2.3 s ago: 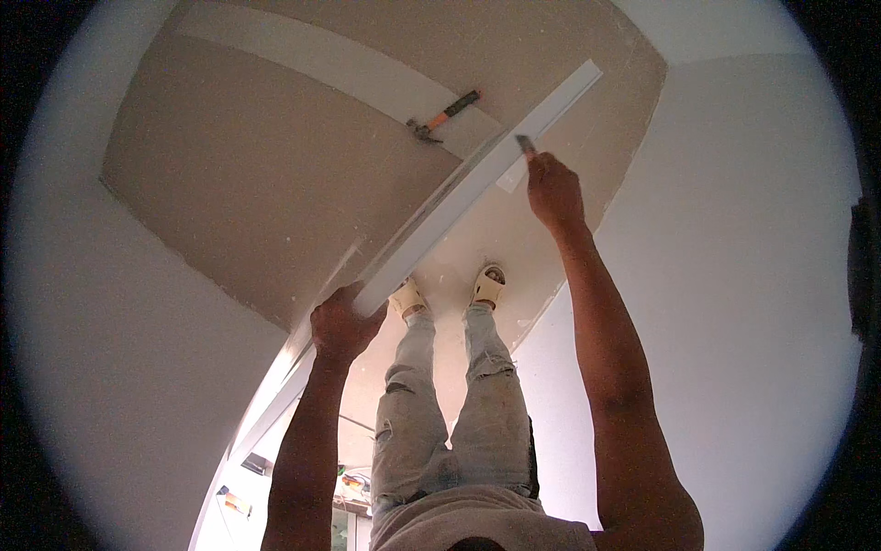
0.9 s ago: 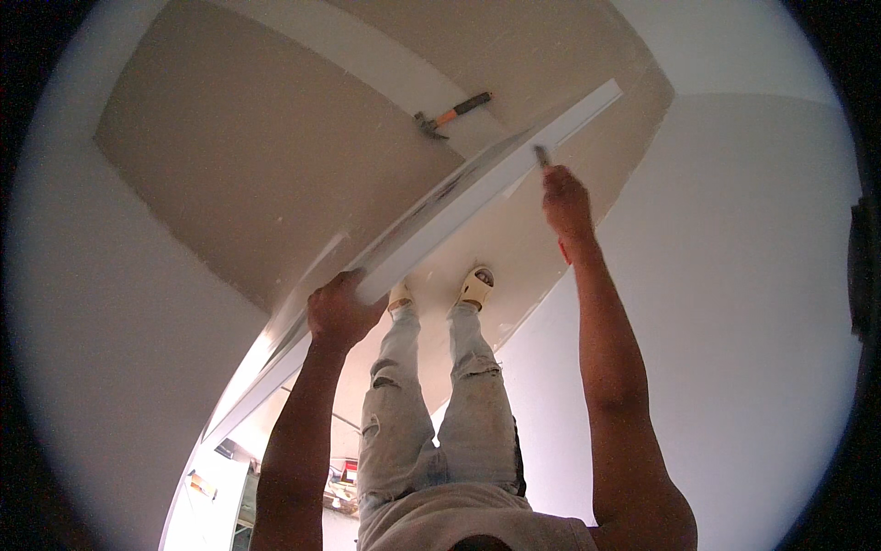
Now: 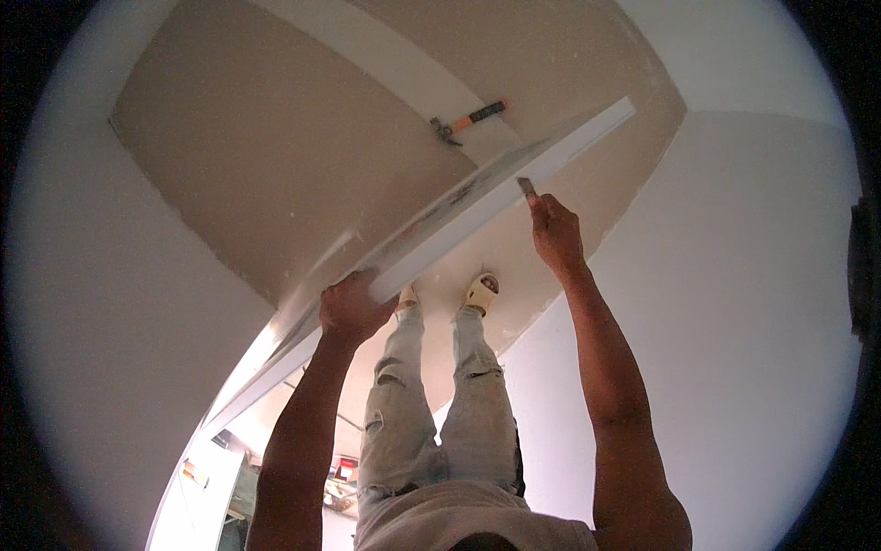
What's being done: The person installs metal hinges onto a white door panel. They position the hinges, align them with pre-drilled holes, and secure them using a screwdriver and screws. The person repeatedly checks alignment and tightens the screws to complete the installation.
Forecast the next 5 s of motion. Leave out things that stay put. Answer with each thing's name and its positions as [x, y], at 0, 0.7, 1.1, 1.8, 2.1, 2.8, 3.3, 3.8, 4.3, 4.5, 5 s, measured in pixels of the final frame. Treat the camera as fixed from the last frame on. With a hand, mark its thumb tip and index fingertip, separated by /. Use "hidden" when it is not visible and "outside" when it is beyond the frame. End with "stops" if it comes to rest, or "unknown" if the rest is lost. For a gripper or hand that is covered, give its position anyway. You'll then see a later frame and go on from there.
red utility knife: [530, 196] [552, 236] [513, 274] [428, 255] stops
left hand: [396, 295]/[376, 272] [380, 295]/[360, 272] [353, 273]/[336, 252] [279, 279]/[267, 257] [304, 299]/[286, 274] [357, 439]/[353, 437] [361, 438]/[386, 430] [304, 456]/[328, 456] [293, 474]/[318, 470] [287, 478]/[310, 476] [225, 456]/[234, 455]
right hand: [536, 189]/[541, 206] [559, 196]/[556, 206] [508, 261]/[511, 264] [382, 198]/[378, 153] [507, 263]/[528, 243] [405, 307]/[421, 309] [308, 414]/[307, 384] [250, 422]/[247, 388] [239, 468]/[223, 446] [243, 473]/[232, 454] [216, 464]/[211, 450]

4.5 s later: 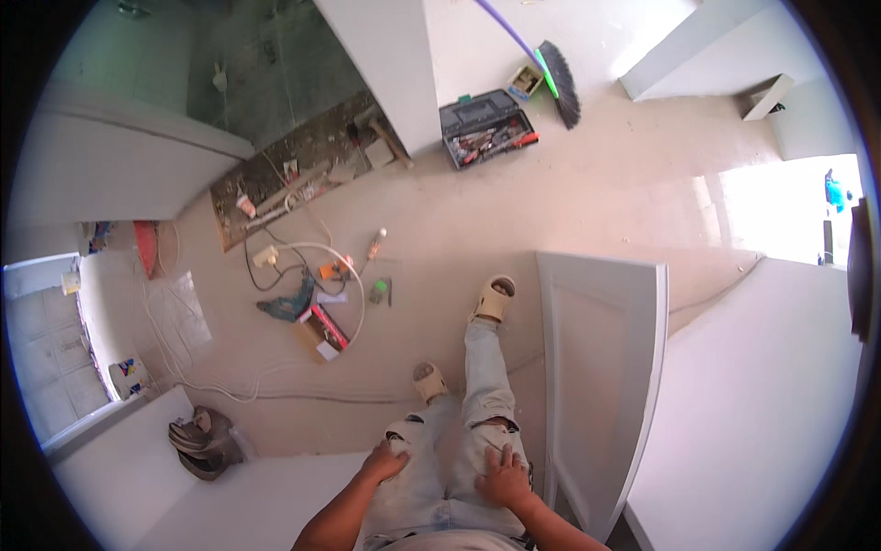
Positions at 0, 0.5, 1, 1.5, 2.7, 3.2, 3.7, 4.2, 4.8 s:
small blue cardboard box of screws: [524, 81] [524, 81] [524, 81] [535, 106] [492, 258] stops
metal door hinge: [386, 265] [386, 265] [386, 265] [386, 265] [386, 265] [387, 269] [421, 281] [442, 292] [445, 276]
left hand: [409, 456]/[380, 441] [457, 322]/[437, 308] [530, 120]/[520, 108] [554, 141]/[542, 131] [452, 304]/[443, 302] [393, 268]/[384, 280] [422, 301]/[422, 304] [440, 316]/[438, 323] [440, 304]/[445, 307]
right hand: [477, 481]/[493, 446] [501, 423]/[517, 414] [477, 402]/[507, 398] [445, 362]/[460, 376] [500, 445]/[517, 432] [482, 450]/[503, 439] [475, 322]/[469, 330] [451, 324]/[446, 329] [441, 319]/[445, 310]

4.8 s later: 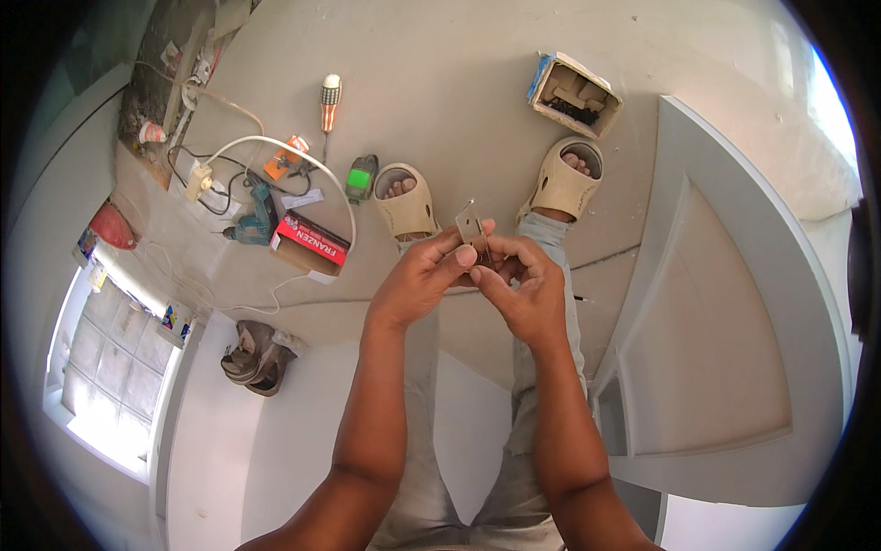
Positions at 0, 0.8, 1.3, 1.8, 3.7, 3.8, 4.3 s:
metal door hinge: [474, 237] [495, 205] [498, 205] [497, 192] [479, 186] [479, 189] [470, 220]
left hand: [473, 249]/[485, 227] [452, 221]/[486, 207] [453, 208]/[478, 210] [478, 217]/[483, 212] [446, 205]/[445, 192] [448, 206]/[446, 193] [496, 219]/[488, 213]
right hand: [477, 273]/[485, 244] [471, 258]/[489, 232] [502, 235]/[485, 239] [520, 215]/[507, 217] [581, 144]/[584, 141] [584, 131]/[588, 130] [596, 109]/[596, 113]

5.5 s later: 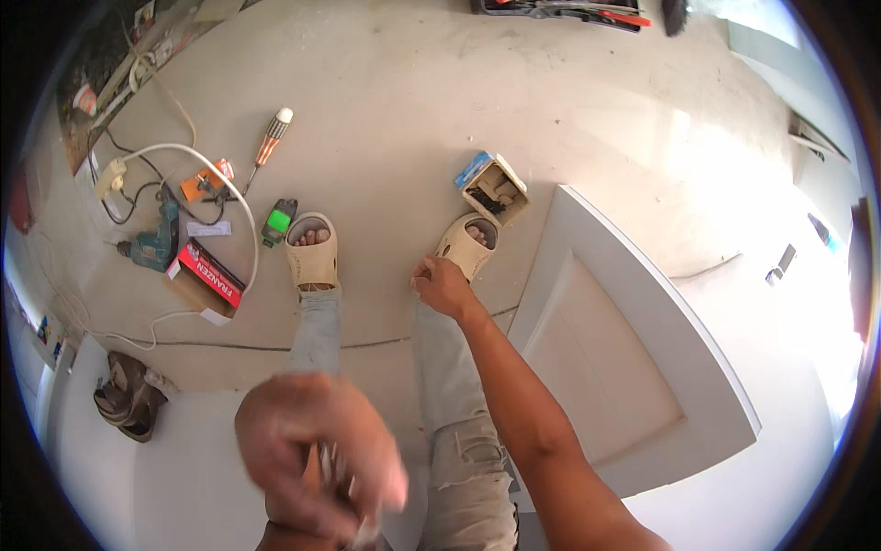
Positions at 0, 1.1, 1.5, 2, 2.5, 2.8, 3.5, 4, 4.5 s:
metal door hinge: [344, 489] [403, 458] [423, 448] [384, 440] [420, 479] [481, 511] [485, 530] [490, 537] [475, 532]
orange-handled screwdriver: [270, 143] [270, 143] [266, 155] [462, 350] [464, 474] [475, 491] [503, 521] [507, 528] [516, 521]
left hand: [360, 536]/[394, 488] [402, 450]/[398, 434] [424, 440]/[420, 426] [377, 442]/[380, 418] [417, 483]/[417, 458] [461, 522]/[477, 526] [463, 542]/[480, 550] [470, 549]/outside [480, 533]/[475, 519]
right hand: [420, 281]/[416, 276] [410, 245]/[414, 260] [273, 131]/[270, 117] [453, 367]/[471, 372] [444, 479]/[439, 476] [463, 495]/[449, 491] [489, 534]/[481, 527] [492, 543]/[484, 538] [502, 530]/[493, 526]

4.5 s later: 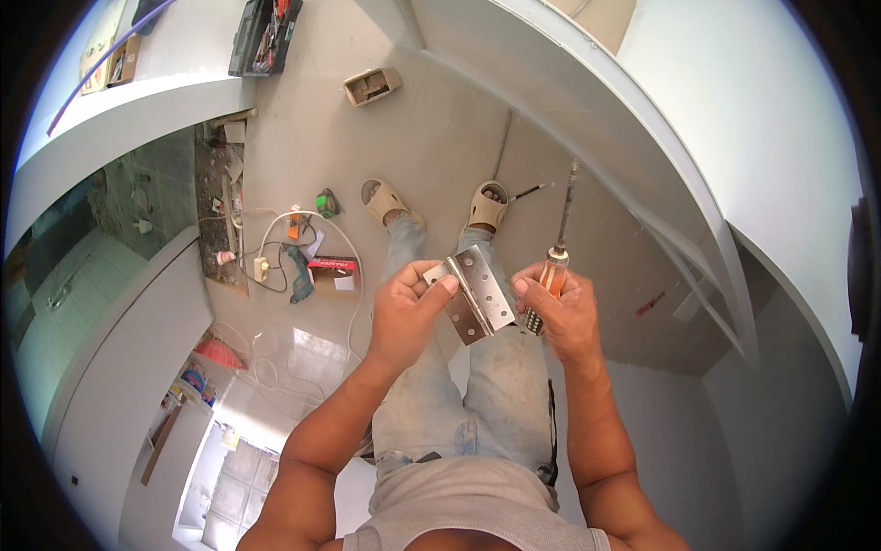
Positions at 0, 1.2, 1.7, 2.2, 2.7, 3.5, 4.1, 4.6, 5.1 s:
metal door hinge: [469, 293] [479, 289] [502, 180] [486, 40] [492, 73] [478, 53] [472, 24] [485, 70] [448, 152]
orange-handled screwdriver: [555, 267] [544, 272] [599, 255] [582, 281] [577, 278] [573, 277] [571, 276] [572, 273] [550, 256]
left hand: [451, 283]/[448, 268] [450, 272]/[461, 262] [484, 176]/[478, 163] [471, 35]/[463, 32] [492, 25]/[475, 57] [484, 6]/[468, 33] [519, 23]/[484, 34] [490, 13]/[486, 37] [446, 98]/[445, 121]
right hand: [518, 283]/[517, 287] [516, 290]/[511, 291] [560, 262]/[557, 259] [552, 289]/[551, 287] [548, 286]/[545, 286] [542, 286]/[539, 286] [540, 285]/[540, 285] [541, 283]/[539, 284] [527, 267]/[526, 272]

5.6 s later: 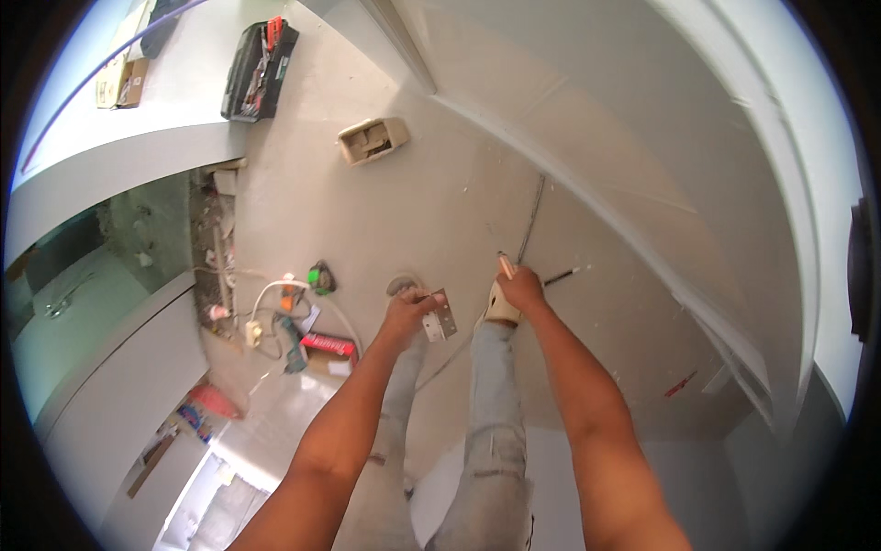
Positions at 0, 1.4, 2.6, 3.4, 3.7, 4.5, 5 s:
metal door hinge: [436, 315] [461, 285] stops
orange-handled screwdriver: [507, 267] [480, 271] stops
left hand: [439, 296]/[437, 298] [397, 371]/[397, 347] [784, 419]/[787, 425] [790, 444]/[795, 434] [785, 438]/[786, 439] [778, 429]/[783, 426] [723, 404]/[745, 384]
right hand: [497, 273]/[508, 276] [453, 436]/[448, 432] [555, 439]/[552, 437] [662, 367]/[663, 366] [653, 383]/[653, 380] [648, 387]/[646, 383] [643, 460]/[629, 466]

